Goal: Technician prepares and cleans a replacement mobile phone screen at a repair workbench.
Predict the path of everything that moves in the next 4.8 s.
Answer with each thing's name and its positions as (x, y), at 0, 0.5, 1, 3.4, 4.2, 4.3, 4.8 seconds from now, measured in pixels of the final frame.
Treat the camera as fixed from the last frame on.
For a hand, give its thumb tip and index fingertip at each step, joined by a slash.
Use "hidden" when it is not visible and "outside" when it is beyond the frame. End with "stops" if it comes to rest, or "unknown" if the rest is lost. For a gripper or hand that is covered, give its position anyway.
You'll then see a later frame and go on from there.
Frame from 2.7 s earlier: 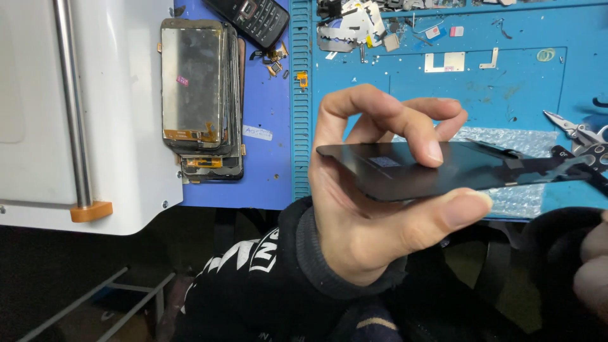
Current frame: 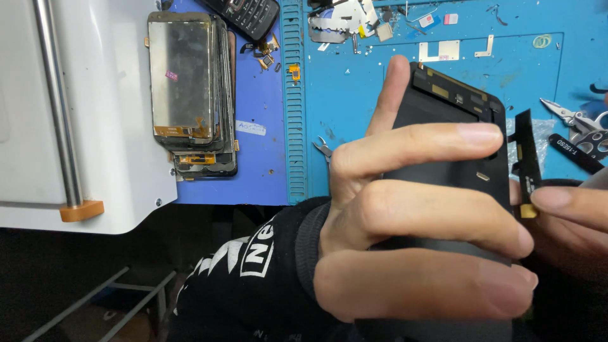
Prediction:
black replacement phone screen with flex cables: (447, 195) (452, 195) (429, 198) (428, 149) (439, 142) (443, 147) (433, 161)
left hand: (509, 274)/(516, 284) (544, 269)/(503, 294) (503, 245)/(384, 161) (380, 156)/(360, 120) (420, 168)/(413, 148) (428, 179)/(415, 174) (424, 178)/(421, 131)

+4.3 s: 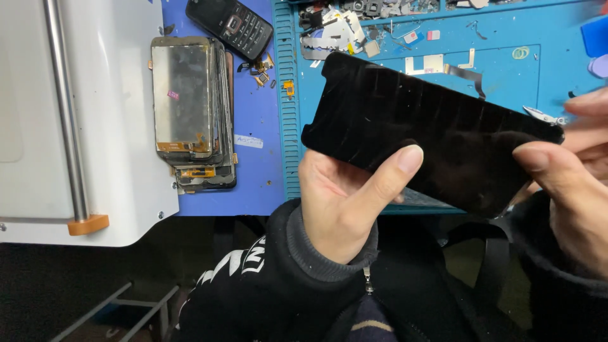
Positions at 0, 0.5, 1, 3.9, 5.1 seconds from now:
black replacement phone screen with flex cables: (426, 133) (413, 140) (416, 148) (434, 147) (428, 189)
left hand: (411, 157)/(399, 154) (407, 155)/(401, 114) (415, 165)/(408, 117) (426, 151)/(429, 142) (432, 174)/(443, 165)

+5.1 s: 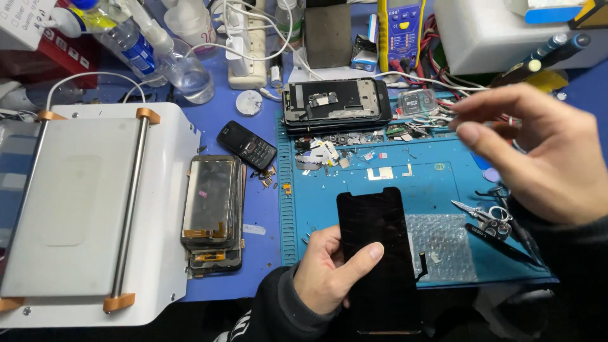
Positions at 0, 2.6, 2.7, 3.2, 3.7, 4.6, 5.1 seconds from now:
black replacement phone screen with flex cables: (378, 261) (366, 237) (363, 235) (371, 254) (378, 253) (387, 260) (381, 263)
left hand: (376, 249)/(386, 245) (358, 224)/(362, 238) (355, 221)/(360, 240) (368, 235)/(384, 227) (374, 234)/(386, 231) (382, 251)/(393, 242) (374, 246)/(385, 246)

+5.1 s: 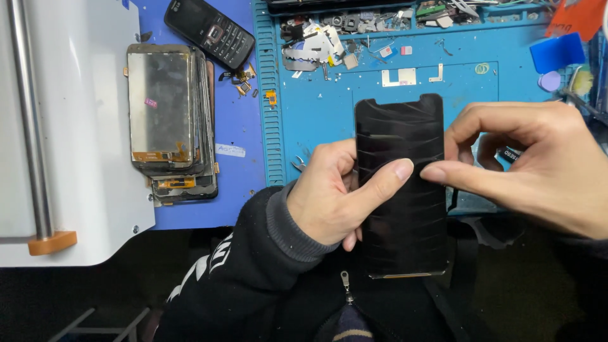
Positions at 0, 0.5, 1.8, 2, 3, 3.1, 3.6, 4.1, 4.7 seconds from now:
black replacement phone screen with flex cables: (403, 186) (402, 186) (407, 187) (407, 188) (406, 204) (410, 186) (444, 94) (405, 133) (400, 144)
left hand: (405, 169)/(414, 166) (401, 166)/(410, 164) (406, 175)/(411, 174) (408, 176)/(411, 176) (418, 189)/(418, 189) (408, 180)/(413, 177) (355, 126)/(339, 58) (362, 129)/(365, 127) (365, 153)/(372, 92)
right hand: (443, 163)/(452, 159) (439, 151)/(446, 160) (446, 144)/(446, 149) (458, 127)/(450, 147) (456, 127)/(455, 131) (474, 115)/(467, 127) (546, 112)/(533, 93) (475, 183)/(487, 150) (479, 166)/(468, 130)

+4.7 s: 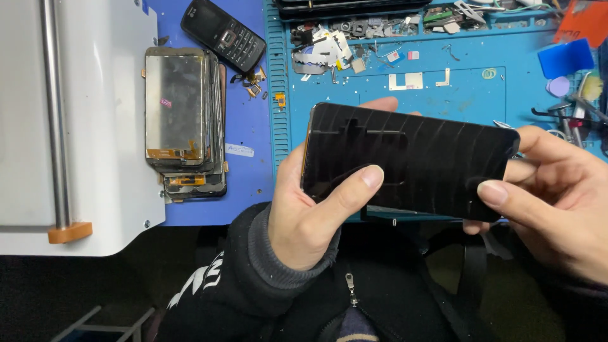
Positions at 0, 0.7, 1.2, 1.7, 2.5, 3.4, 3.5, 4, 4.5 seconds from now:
black replacement phone screen with flex cables: (409, 163) (412, 160) (412, 154) (414, 157) (426, 162) (393, 193) (380, 183) (366, 167) (351, 145)
left hand: (377, 174)/(384, 115) (390, 179)/(395, 125) (383, 174)/(389, 126) (391, 180)/(399, 126) (385, 154)/(393, 130) (387, 147)/(382, 130) (362, 134)/(359, 122) (340, 121)/(333, 115) (319, 116)/(306, 108)
right hand: (484, 187)/(474, 150) (424, 162)/(440, 125) (460, 138)/(439, 129) (476, 139)/(462, 127) (490, 157)/(468, 158) (445, 164)/(440, 156) (443, 191)/(436, 180) (443, 179)/(439, 170) (392, 221)/(397, 143)

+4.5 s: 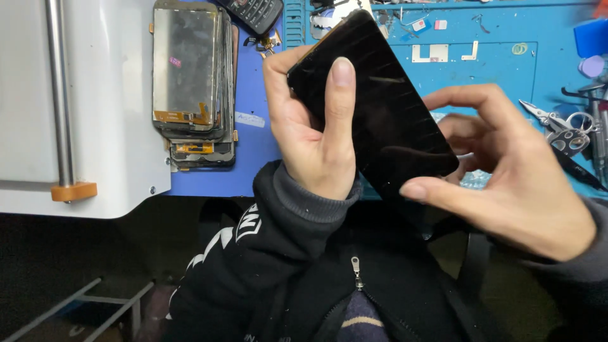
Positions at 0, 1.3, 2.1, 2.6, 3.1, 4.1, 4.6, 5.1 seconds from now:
black replacement phone screen with flex cables: (375, 109) (371, 100) (474, 122) (534, 102) (519, 112) (517, 109) (519, 107) (500, 122)
left hand: (344, 72)/(329, 65) (313, 82)/(290, 76) (450, 187)/(501, 214) (409, 141)/(407, 140) (442, 151)/(446, 139) (413, 121)/(411, 129) (409, 122)/(408, 124) (441, 139)/(407, 56)
right hand: (412, 196)/(424, 112) (428, 181)/(422, 172) (545, 111)/(481, 87) outside/(552, 59) (585, 112)/(517, 71) (576, 106)/(537, 73) unknown

